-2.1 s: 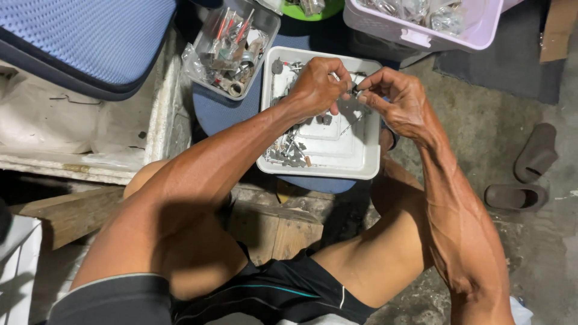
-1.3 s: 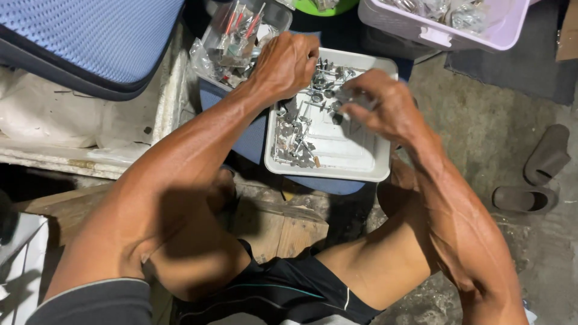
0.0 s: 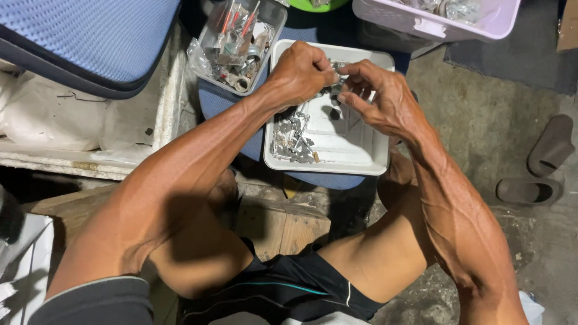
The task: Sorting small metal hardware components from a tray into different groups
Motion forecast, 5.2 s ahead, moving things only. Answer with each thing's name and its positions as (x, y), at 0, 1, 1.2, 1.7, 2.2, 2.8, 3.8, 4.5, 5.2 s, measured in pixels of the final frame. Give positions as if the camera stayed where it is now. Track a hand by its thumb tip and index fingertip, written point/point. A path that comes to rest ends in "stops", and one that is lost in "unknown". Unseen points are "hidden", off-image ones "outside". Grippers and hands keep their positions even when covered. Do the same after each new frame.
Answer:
metal roofing nail: (341, 79) (368, 88) (364, 87) (361, 83) hidden hidden hidden hidden hidden
left hand: (334, 81)/(330, 84) (330, 75)/(335, 81) (338, 77)/(338, 76) (353, 79)/(356, 85) (309, 60)/(310, 73) (288, 76)/(299, 87) (317, 83)/(317, 85) (336, 92)/(335, 91) (280, 84)/(291, 98)
right hand: (345, 93)/(343, 75) (370, 92)/(369, 83) (369, 91)/(368, 83) (357, 89)/(364, 83) (358, 99)/(356, 94) (335, 107)/(328, 105) (341, 100)/(340, 99) (341, 96)/(344, 83) (325, 114)/(322, 113)

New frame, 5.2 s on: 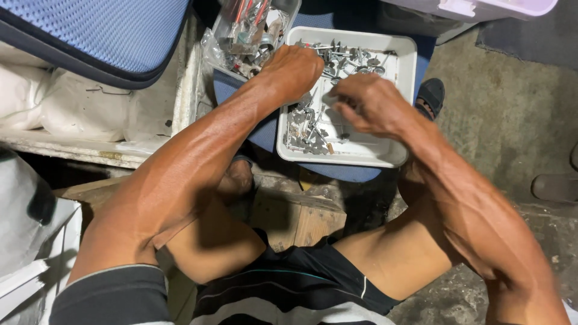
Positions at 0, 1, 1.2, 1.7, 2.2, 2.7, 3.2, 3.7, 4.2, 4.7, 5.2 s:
metal roofing nail: hidden hidden hidden hidden hidden hidden (366, 72) (357, 86) (352, 96) (346, 89) hidden
left hand: (293, 71)/(304, 86) (325, 76)/(324, 79) (329, 75)/(324, 74) (331, 77)/(326, 77) (320, 71)/(319, 74) (305, 83)/(313, 95) (323, 76)/(325, 83) (315, 91)/(317, 102) (331, 78)/(327, 80) (345, 78)/(338, 84) (307, 67)/(311, 73)
right hand: (339, 101)/(335, 101) (347, 88)/(348, 84) (347, 86)/(348, 83) (344, 89)/(344, 87) (362, 85)/(360, 81) (371, 91)/(374, 87) (365, 76)/(367, 74) (356, 88)/(358, 86) (349, 98)/(349, 96) (344, 96)/(352, 91) (363, 102)/(373, 90)

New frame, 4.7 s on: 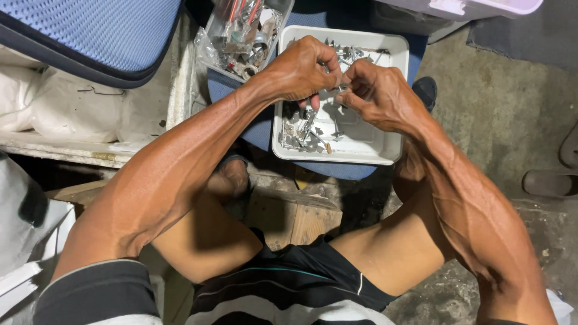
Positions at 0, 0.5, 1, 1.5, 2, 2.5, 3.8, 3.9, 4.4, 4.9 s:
metal roofing nail: hidden hidden hidden hidden (356, 74) (337, 89) (341, 83) (345, 84) (350, 82) (339, 105)
left hand: (340, 77)/(333, 83) (303, 67)/(306, 73) (301, 65)/(317, 61) (336, 78)/(333, 76) (278, 82)/(295, 98) (302, 77)/(310, 81) (324, 75)/(322, 78) (324, 76)/(323, 78) (325, 63)/(325, 65) (312, 51)/(320, 56)
right hand: (340, 96)/(347, 90) (358, 101)/(368, 90) (353, 99)/(359, 88) (338, 91)/(345, 81) (351, 78)/(357, 75) (338, 96)/(338, 89) (346, 89)/(343, 83) (345, 89)/(344, 83) (347, 87)/(348, 79) (347, 105)/(346, 102)

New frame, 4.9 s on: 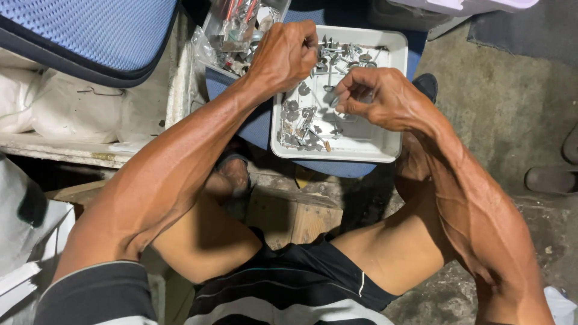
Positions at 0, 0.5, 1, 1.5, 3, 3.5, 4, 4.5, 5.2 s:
metal roofing nail: hidden hidden hidden hidden hidden (354, 53) (357, 61) (362, 65) (345, 82)
left hand: (308, 47)/(316, 52) (310, 67)/(312, 76) (290, 68)/(297, 78) (287, 56)/(303, 63) (300, 46)/(307, 56) (338, 55)/(336, 57) (289, 63)/(302, 80) (304, 76)/(314, 80) (335, 73)/(330, 66)
right hand: (343, 100)/(342, 98) (355, 85)/(354, 82) (351, 67)/(355, 61) (363, 87)/(367, 73) (378, 75)/(382, 63) (361, 54)/(366, 56) (361, 63)/(359, 65) (366, 64)/(363, 65) (354, 85)/(348, 84)

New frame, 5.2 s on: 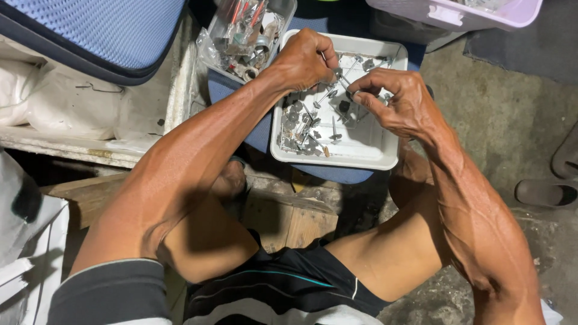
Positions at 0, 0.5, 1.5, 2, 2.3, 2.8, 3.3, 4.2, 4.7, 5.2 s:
metal roofing nail: hidden hidden hidden hidden (370, 62) (361, 71) (354, 79) (360, 83) (362, 81) (369, 79)
left hand: (337, 80)/(333, 73) (335, 83)/(332, 80) (332, 56)/(338, 68) (298, 70)/(299, 68) (298, 54)/(306, 52) (274, 81)/(297, 85) (282, 85)/(297, 90) (293, 76)/(297, 93) (331, 86)/(335, 94) (342, 83)/(345, 90)
right hand: (356, 93)/(351, 92) (348, 95)/(345, 96) (347, 90)/(354, 95) (367, 75)/(365, 70) (380, 67)/(378, 64) (370, 76)/(370, 74) (362, 83)/(363, 82) (369, 85)/(370, 87) (370, 83)/(372, 86) (377, 83)/(379, 84)

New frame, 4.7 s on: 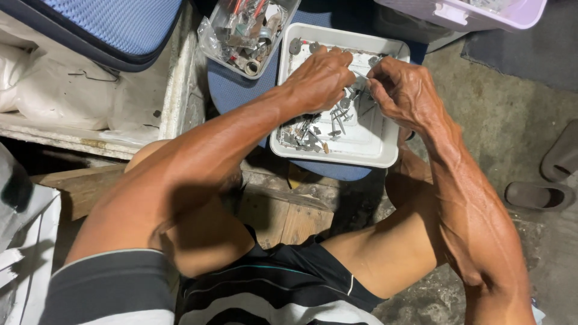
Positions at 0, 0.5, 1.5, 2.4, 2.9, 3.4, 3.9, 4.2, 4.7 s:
left hand: (333, 82)/(336, 91) (344, 81)/(347, 88) (358, 64)/(361, 72) (324, 55)/(327, 67) (327, 57)/(327, 69) (361, 69)/(347, 80) (333, 66)/(329, 72) (326, 57)/(328, 60) (322, 54)/(320, 51)
right hand: (373, 80)/(375, 84) (380, 81)/(382, 82) (368, 76)/(371, 76) (353, 105)/(344, 95) (363, 115)/(355, 89) (363, 73)/(369, 74) (352, 109)/(350, 108) (365, 116)/(357, 108) (329, 99)/(327, 103)

